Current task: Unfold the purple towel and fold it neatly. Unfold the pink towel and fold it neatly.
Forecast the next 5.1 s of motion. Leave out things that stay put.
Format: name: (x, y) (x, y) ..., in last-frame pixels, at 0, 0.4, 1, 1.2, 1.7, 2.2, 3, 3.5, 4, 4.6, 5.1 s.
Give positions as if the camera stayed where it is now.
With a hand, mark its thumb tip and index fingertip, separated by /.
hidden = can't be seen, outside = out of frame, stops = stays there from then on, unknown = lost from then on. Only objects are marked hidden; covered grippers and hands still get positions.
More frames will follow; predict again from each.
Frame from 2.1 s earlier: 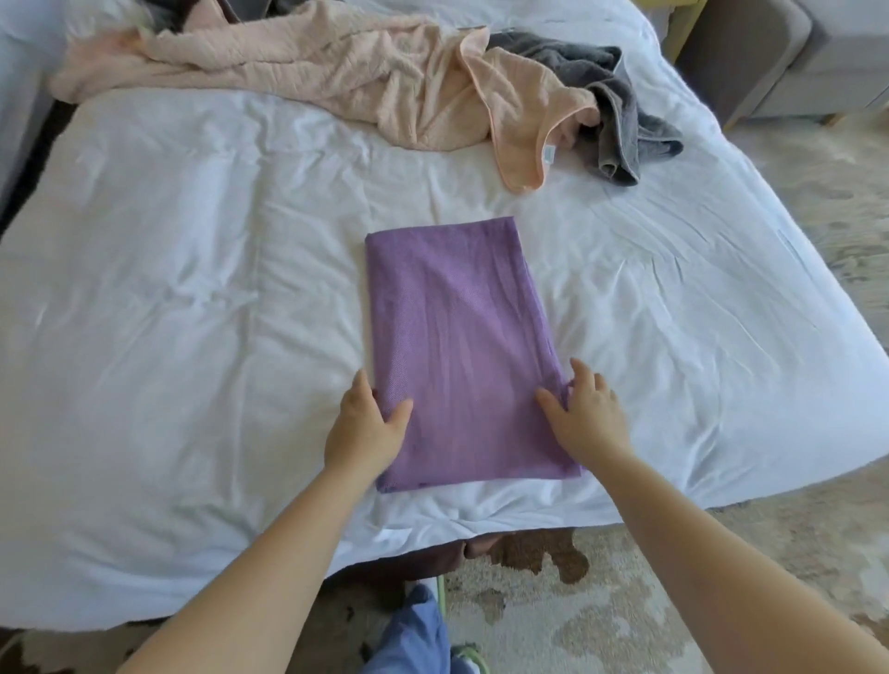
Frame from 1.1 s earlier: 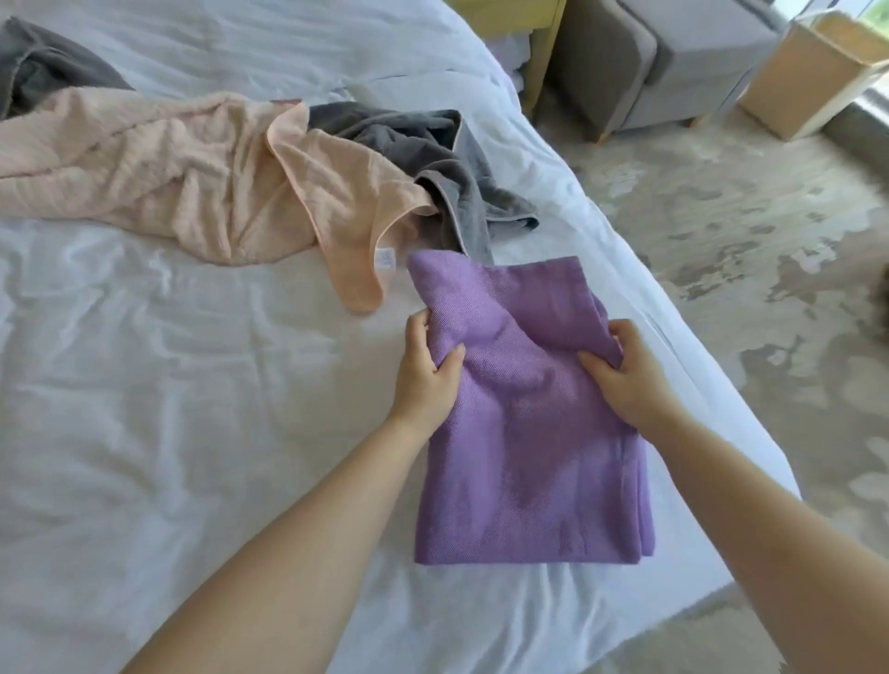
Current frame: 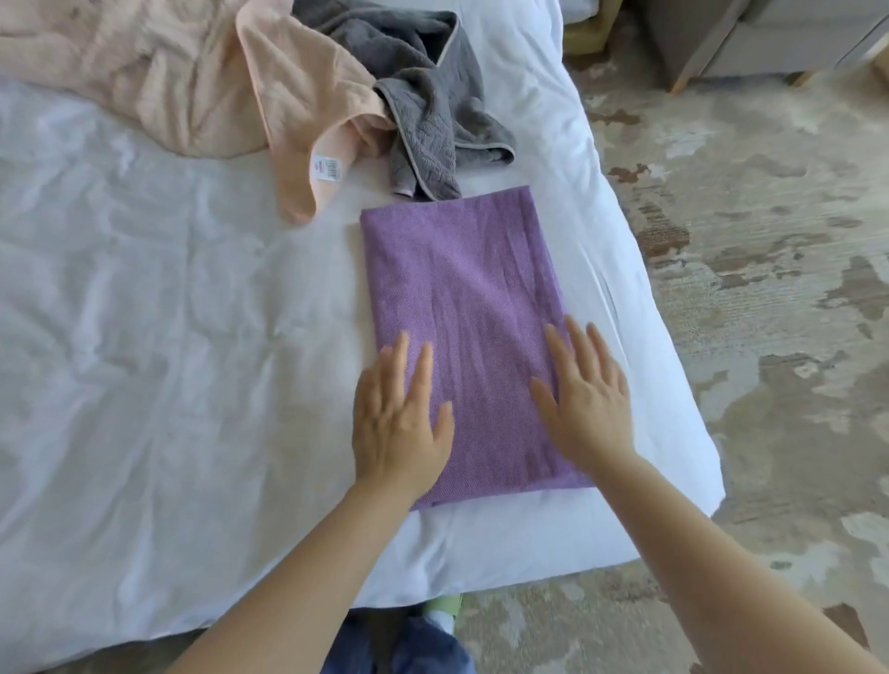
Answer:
pink towel: (174, 69) (174, 69) (174, 69) (174, 69) (159, 59) outside outside outside outside outside outside
left hand: (447, 401)/(422, 344) (418, 416)/(405, 373) (49, 251)/(30, 214) (70, 241)/(44, 201) (103, 229)/(85, 204) outside unknown
right hand: (531, 379)/(552, 326) (536, 385)/(571, 344) (256, 241)/(270, 218) (244, 192)/(267, 168) (216, 81)/(228, 99) unknown

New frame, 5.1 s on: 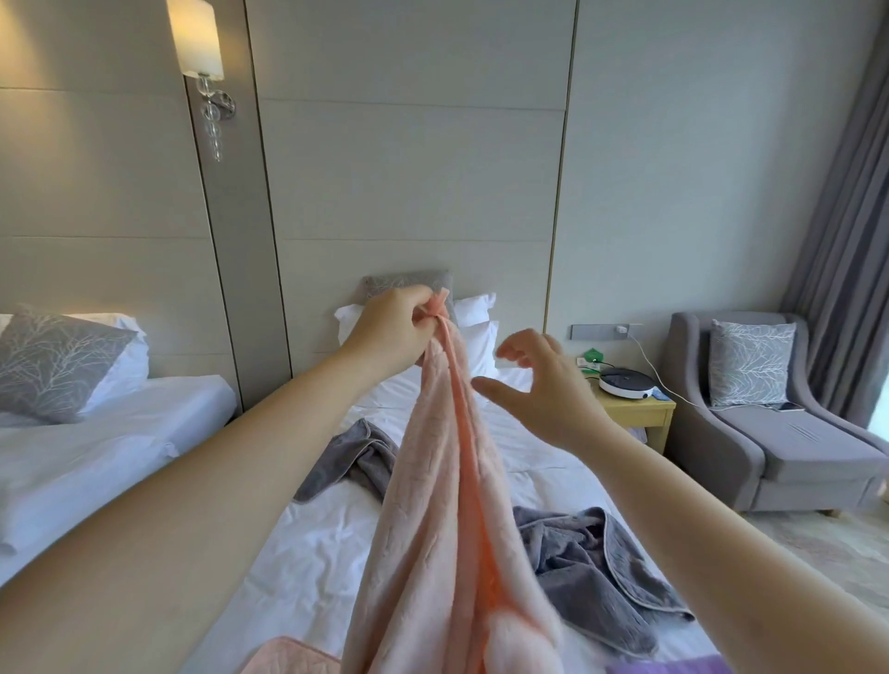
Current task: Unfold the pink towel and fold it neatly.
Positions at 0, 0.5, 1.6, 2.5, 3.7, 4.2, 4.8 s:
pink towel: (447, 521) (445, 525) (439, 449) (421, 503) (420, 525) (398, 502) (450, 517)
left hand: (437, 304)/(439, 321) (428, 334)/(429, 345) (411, 195)/(407, 185) (406, 278)/(404, 271) (439, 342)/(435, 352) (348, 294)/(346, 303) (449, 356)/(444, 393)
right hand: (476, 378)/(499, 357) (455, 389)/(458, 386) (465, 307)/(465, 292) (422, 384)/(441, 391) (443, 460)/(452, 451) (463, 452)/(464, 449) (465, 375)/(465, 372)

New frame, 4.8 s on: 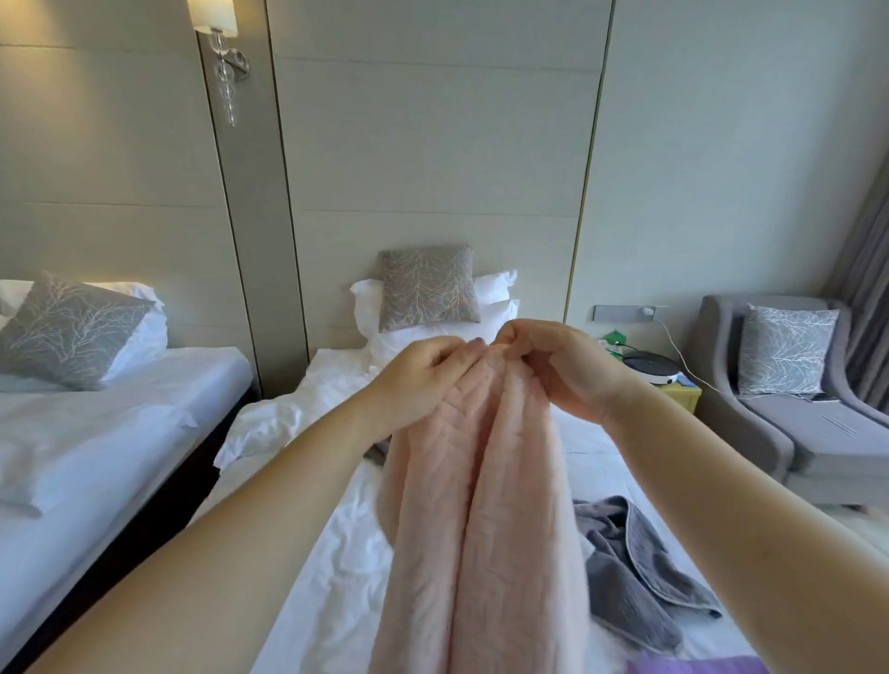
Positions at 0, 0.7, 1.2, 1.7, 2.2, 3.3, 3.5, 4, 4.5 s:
pink towel: (479, 514) (456, 505) (480, 540) (445, 509) (459, 538) (447, 542) (444, 544) (418, 520) (440, 517)
left hand: (487, 338)/(478, 379) (414, 282)/(422, 289) (497, 386)/(483, 419) (431, 324)/(440, 332) (486, 389)/(485, 360) (480, 359)/(484, 348) (480, 352)/(488, 338) (419, 284)/(439, 277) (334, 331)/(361, 322)
right hand: (505, 360)/(504, 357) (544, 461)/(558, 448) (508, 385)/(508, 394) (548, 481)/(534, 467) (510, 383)/(518, 392) (509, 427)/(507, 416) (505, 448)/(491, 448) (471, 485)/(479, 493) (500, 389)/(484, 390)

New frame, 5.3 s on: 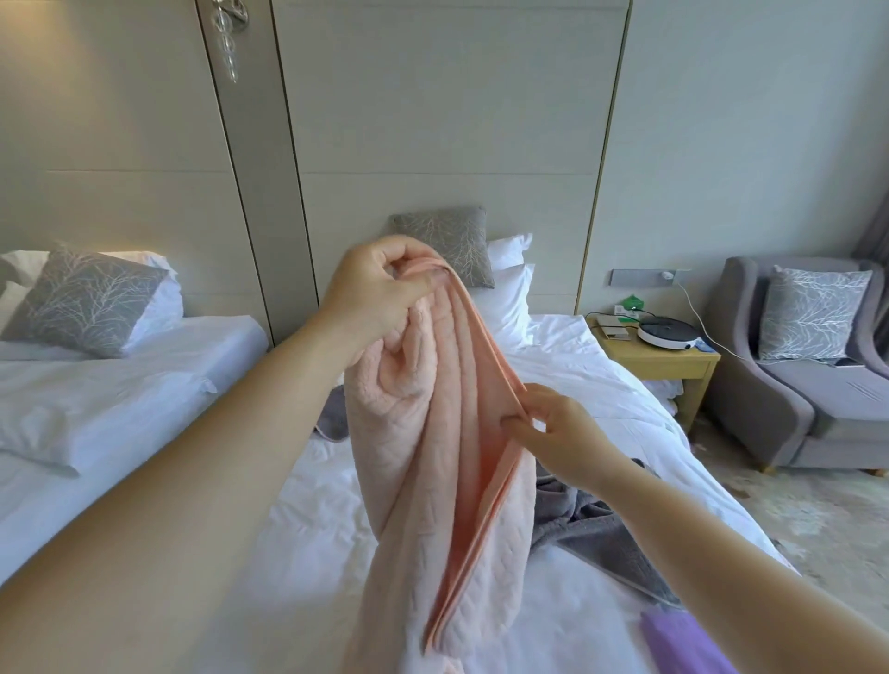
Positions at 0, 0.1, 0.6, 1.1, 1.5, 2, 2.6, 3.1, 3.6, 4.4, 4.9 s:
pink towel: (442, 472) (436, 458) (447, 485) (432, 499) (463, 570) (446, 539) (456, 543) (442, 547) (452, 547) (417, 484) (411, 490)
left hand: (446, 272)/(446, 262) (416, 246)/(418, 236) (308, 265)/(305, 261) (278, 315)/(274, 306) (508, 458)/(511, 441) (470, 396)/(467, 396) (411, 340)/(372, 370) (429, 374)/(439, 367) (455, 408)/(456, 393) (335, 319)/(347, 312) (309, 314)/(336, 305)
right hand: (506, 419)/(509, 429) (514, 426)/(521, 438) (556, 454)/(560, 446) (578, 462)/(557, 436) (513, 435)/(499, 418) (537, 418)/(547, 428) (561, 387)/(541, 382) (488, 417)/(477, 409) (462, 396)/(467, 401) (528, 492)/(542, 460) (562, 456)/(549, 446)

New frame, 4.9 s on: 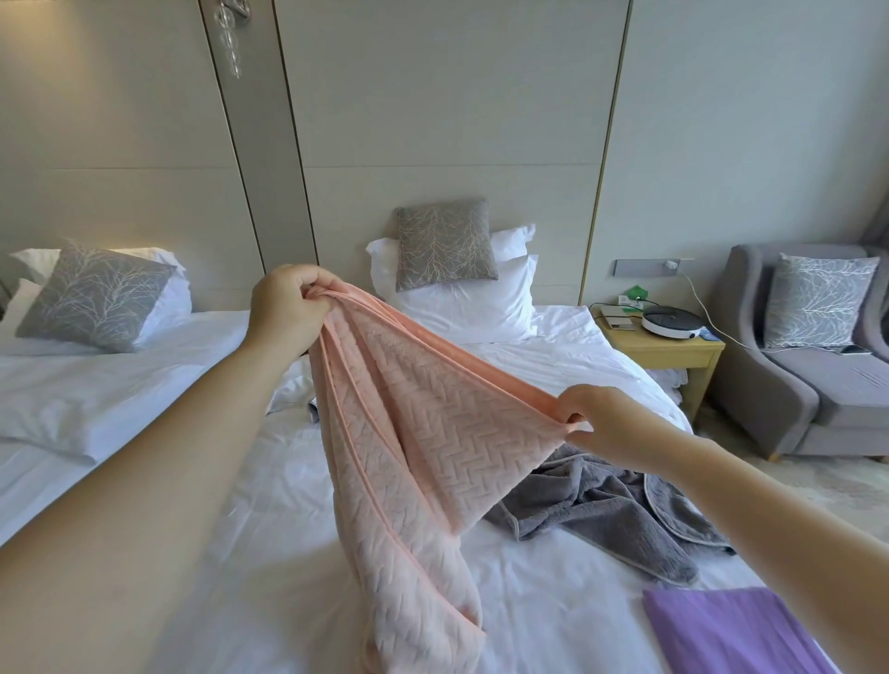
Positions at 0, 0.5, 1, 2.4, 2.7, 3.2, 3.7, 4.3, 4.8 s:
pink towel: (420, 466) (425, 475) (440, 492) (462, 422) (458, 409) (445, 298) (439, 504) outside outside
left hand: (319, 300)/(345, 290) (332, 316)/(355, 307) (319, 358)/(337, 351) (316, 254)/(331, 248) (344, 258)/(356, 249) (349, 199)/(347, 186) (329, 598)/(330, 582) outside outside
right hand: (564, 433)/(551, 424) (528, 423)/(554, 420) (603, 395)/(590, 392) (598, 247)/(601, 245) (558, 252)/(562, 248) (546, 202)/(553, 197) (538, 578)/(555, 580) outside outside

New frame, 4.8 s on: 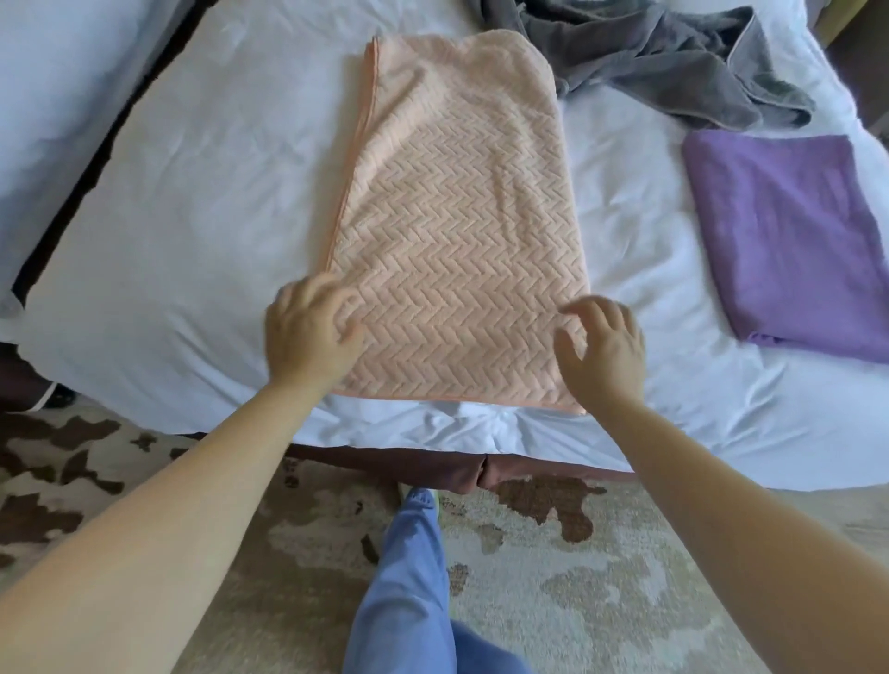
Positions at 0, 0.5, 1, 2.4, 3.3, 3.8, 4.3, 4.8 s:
pink towel: (456, 222) (456, 222) (456, 222) (456, 181) (463, 146) (456, 178) (457, 185) (455, 169)
left hand: (351, 318)/(349, 302) (390, 273)/(371, 235) (425, 161)/(416, 137) (384, 39)/(377, 38) (377, 21)/(377, 17) (384, 41)/(378, 39) (385, 40)/(379, 41) (376, 38)/(370, 44)
right hand: (564, 329)/(566, 308) (537, 266)/(560, 232) (515, 162)/(534, 137) (522, 85)/(500, 65) outside/(545, 24) (532, 75)/(547, 72) (542, 81)/(552, 81) (534, 35)/(534, 31)

